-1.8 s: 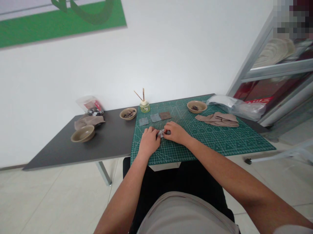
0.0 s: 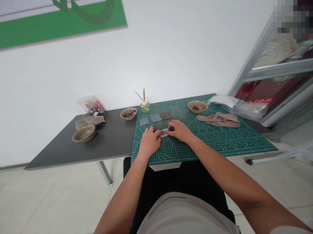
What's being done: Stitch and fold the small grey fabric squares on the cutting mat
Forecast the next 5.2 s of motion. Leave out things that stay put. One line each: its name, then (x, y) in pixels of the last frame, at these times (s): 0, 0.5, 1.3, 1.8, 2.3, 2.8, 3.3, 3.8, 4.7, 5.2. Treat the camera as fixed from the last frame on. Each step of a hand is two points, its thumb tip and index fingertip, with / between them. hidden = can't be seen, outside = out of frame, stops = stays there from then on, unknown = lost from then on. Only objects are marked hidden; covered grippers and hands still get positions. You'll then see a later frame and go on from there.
small grey fabric square: (164, 133) (164, 133) (162, 132) (163, 131) (162, 133) (166, 127) (166, 126) (160, 129) (157, 130) (156, 130)
left hand: (159, 136)/(162, 133) (159, 136)/(162, 133) (159, 135)/(162, 130) (158, 129)/(158, 129) (154, 127)/(153, 129) (155, 128)/(154, 130) (157, 130)/(157, 130) (157, 131)/(156, 132) stops
right hand: (168, 131)/(170, 131) (168, 132)/(169, 132) (166, 133)/(167, 131) (160, 135)/(158, 126) (161, 137)/(161, 129) (165, 128)/(165, 124) (166, 126)/(166, 125) (163, 130)/(158, 127) (161, 133)/(155, 128) (161, 133)/(155, 128)

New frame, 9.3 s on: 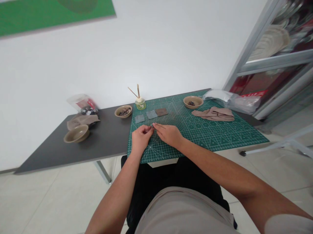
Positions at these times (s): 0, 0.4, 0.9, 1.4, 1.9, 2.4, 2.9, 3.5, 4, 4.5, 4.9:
small grey fabric square: (152, 126) (152, 126) (153, 126) (153, 126) (152, 125) (151, 127) (150, 127) (152, 125) (153, 126) (152, 126) (160, 119)
left hand: (152, 129)/(152, 133) (152, 128)/(151, 133) (153, 128)/(150, 131) (152, 128)/(149, 132) (152, 128)/(150, 130) (151, 130)/(151, 133) (151, 130)/(150, 132) (153, 129)/(150, 131) (153, 128)/(150, 130) (151, 127)/(147, 128) (151, 126)/(149, 125)
right hand: (157, 130)/(152, 125) (157, 130)/(152, 125) (157, 131)/(153, 123) (157, 131)/(152, 124) (158, 130)/(151, 124) (156, 132)/(149, 127) (156, 132)/(150, 127) (157, 131)/(152, 124) (158, 131)/(152, 123) (158, 131)/(153, 125) (162, 121)/(159, 119)

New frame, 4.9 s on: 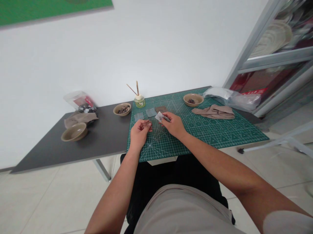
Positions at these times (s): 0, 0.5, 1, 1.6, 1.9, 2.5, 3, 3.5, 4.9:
right hand: (161, 119)/(159, 117) (159, 117)/(157, 115) (155, 123)/(155, 123) (156, 124)/(154, 123) (154, 124)/(156, 124) stops

